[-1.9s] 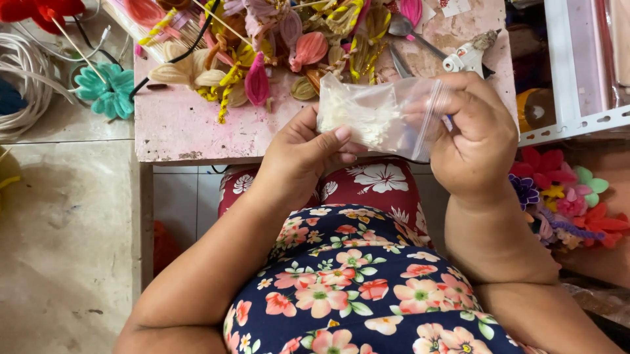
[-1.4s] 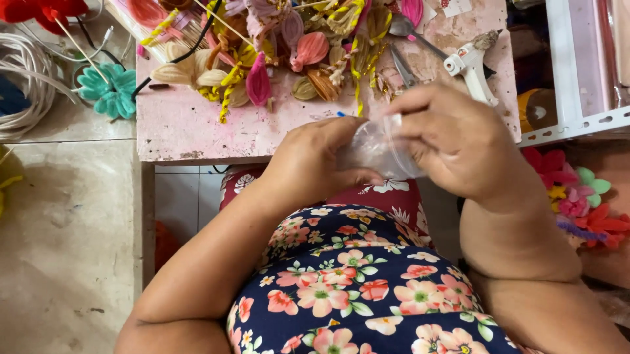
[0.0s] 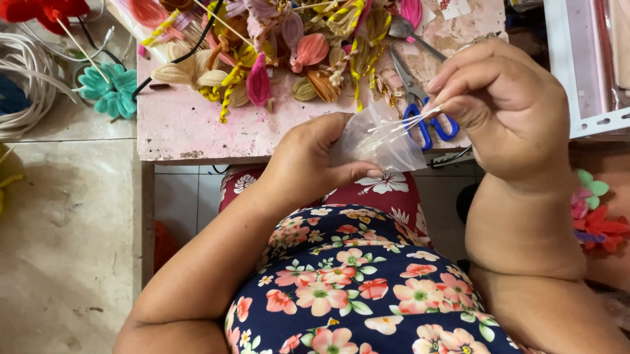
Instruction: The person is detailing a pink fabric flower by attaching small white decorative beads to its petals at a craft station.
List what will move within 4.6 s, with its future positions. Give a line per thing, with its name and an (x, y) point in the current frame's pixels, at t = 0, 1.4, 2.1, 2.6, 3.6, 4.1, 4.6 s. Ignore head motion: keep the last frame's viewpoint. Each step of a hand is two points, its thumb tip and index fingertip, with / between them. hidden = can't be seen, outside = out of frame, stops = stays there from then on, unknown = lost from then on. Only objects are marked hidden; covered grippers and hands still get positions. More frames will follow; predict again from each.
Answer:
small clear zip bag of stamens: (379, 143) (365, 140) (373, 145) (370, 142) (362, 13) (367, 2) outside
bunch of white bead-tipped stamens: (411, 122) (383, 173) (385, 164) (416, 137) (456, 54) (454, 65) (443, 67)
left hand: (378, 175)/(332, 153) (369, 171)/(343, 159) (372, 175)/(356, 162) (371, 173)/(340, 160) (324, 3)/outside outside unknown
right hand: (445, 100)/(442, 100) (410, 156)/(401, 147) (408, 149)/(403, 141) (446, 115)/(446, 112) (487, 41)/(487, 42) (484, 55)/(483, 57) (474, 57)/(473, 58)

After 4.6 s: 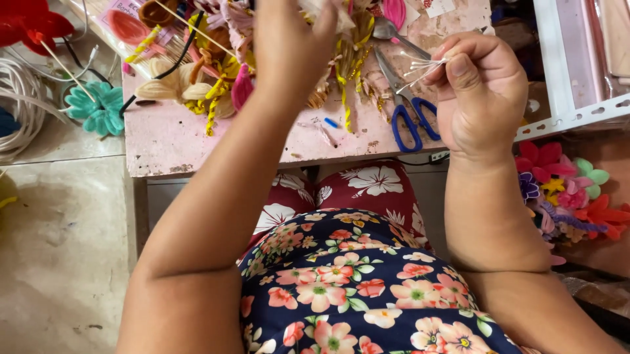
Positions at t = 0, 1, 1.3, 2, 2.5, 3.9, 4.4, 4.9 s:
bunch of white bead-tipped stamens: (422, 69) (421, 61) (400, 84) (392, 71) (390, 71) (395, 75) (395, 83) (394, 87)
right hand: (453, 57)/(453, 57) (460, 51)/(462, 50) (427, 65)/(429, 67) (395, 74)/(399, 76) (395, 71)/(398, 72) (398, 85)/(409, 61) (400, 80)/(414, 71) (397, 88)/(406, 69)

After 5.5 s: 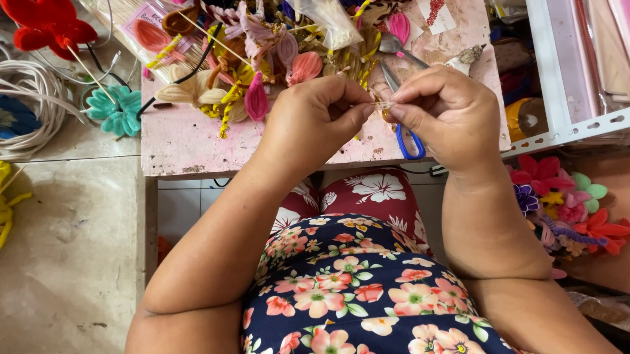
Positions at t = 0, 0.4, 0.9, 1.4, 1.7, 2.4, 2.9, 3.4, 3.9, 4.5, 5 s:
bunch of white bead-tipped stamens: (384, 104) (380, 110) (373, 118) (363, 126) (371, 98) (379, 104) (382, 104) (380, 104) stops
left hand: (368, 110)/(366, 110) (364, 114)/(364, 111) (366, 120)/(364, 108) (359, 130)/(362, 131) (366, 107)/(364, 114) (379, 112)/(377, 122) (379, 110)/(377, 123) (380, 110)/(380, 122) (383, 111)/(383, 121) (381, 115)/(381, 118) (381, 118)/(383, 114)
right hand: (389, 106)/(400, 97) (388, 111)/(399, 104) (373, 124)/(378, 121) (367, 129)/(366, 113) (386, 102)/(391, 78) (382, 100)/(387, 92) (388, 100)/(392, 80) (388, 101)/(386, 91) (394, 109)/(386, 95) (390, 114)/(385, 101) (390, 121)/(384, 103)

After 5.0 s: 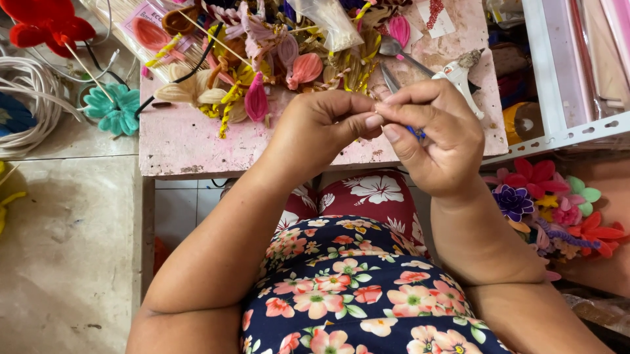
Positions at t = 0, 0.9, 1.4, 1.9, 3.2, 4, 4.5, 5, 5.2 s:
bunch of white bead-tipped stamens: (379, 111) (390, 129) (386, 133) hidden (383, 112) (387, 108) (379, 106) (385, 105) (389, 107)
left hand: (381, 121)/(383, 117) (390, 140)/(395, 75) (389, 145)/(394, 83) (375, 148)/(377, 139) (384, 121)/(379, 121) (385, 117)/(389, 106) (377, 116)/(385, 112) (380, 116)/(389, 105) (383, 119)/(391, 104)
right hand: (390, 124)/(385, 106) (396, 128)/(392, 118) (394, 131)/(388, 127) (380, 134)/(378, 134) (392, 120)/(394, 99) (404, 120)/(399, 79) (378, 127)/(379, 119) (382, 122)/(374, 110) (385, 122)/(377, 115)

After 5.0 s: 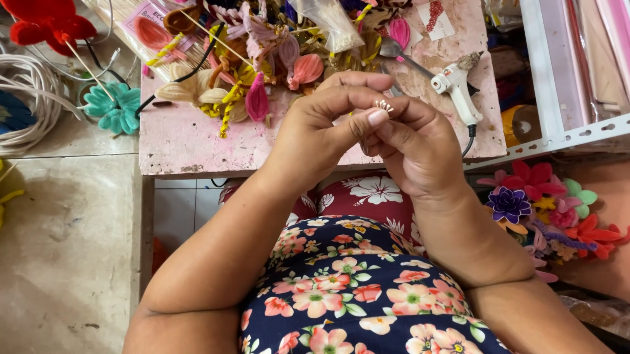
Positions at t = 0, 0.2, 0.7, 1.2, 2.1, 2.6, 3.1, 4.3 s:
left hand: (379, 116)/(388, 106) (382, 119)/(390, 104) (381, 120)/(380, 112) (357, 131)/(366, 127) (353, 128)/(348, 130) (348, 128)/(346, 132) (345, 130)/(339, 136) (337, 106)/(333, 98)
right hand: (381, 122)/(373, 111) (384, 123)/(375, 116) (383, 125)/(382, 126) (366, 138)/(368, 131) (357, 142)/(363, 132) (359, 139)/(361, 129) (357, 139)/(358, 131) (384, 120)/(387, 120)

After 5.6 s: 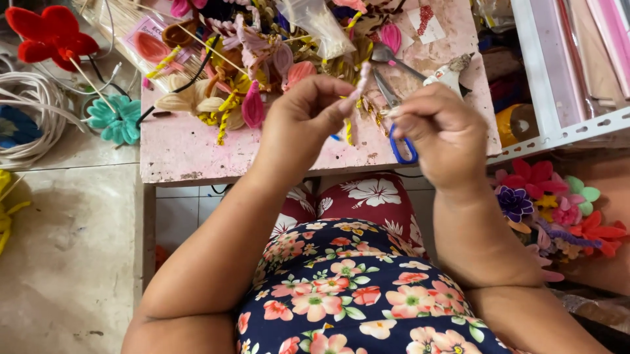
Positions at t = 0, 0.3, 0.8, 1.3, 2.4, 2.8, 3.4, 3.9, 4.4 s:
bunch of white bead-tipped stamens: (390, 114) (370, 111) (372, 108) (363, 103) (361, 107) (364, 117) (358, 108) (368, 113) (362, 107)
short pale pink pipe cleaner: (360, 84) (385, 89) (387, 102) (382, 101) (381, 103) (382, 105) stops
left hand: (355, 103)/(352, 92) (368, 115)/(365, 98) (371, 124)/(370, 107) (373, 109)/(368, 106) (370, 115)/(363, 114) (376, 124)/(370, 113) (368, 116)/(364, 112) (376, 123)/(366, 118) (372, 117)/(367, 121)
right hand: (396, 114)/(397, 113) (381, 112)/(382, 113) (382, 107)/(388, 110) (374, 112)/(380, 113) (377, 118)/(380, 120) (380, 120)/(384, 123) (375, 120)/(380, 121) (376, 116)/(387, 116) (376, 130)/(384, 125)

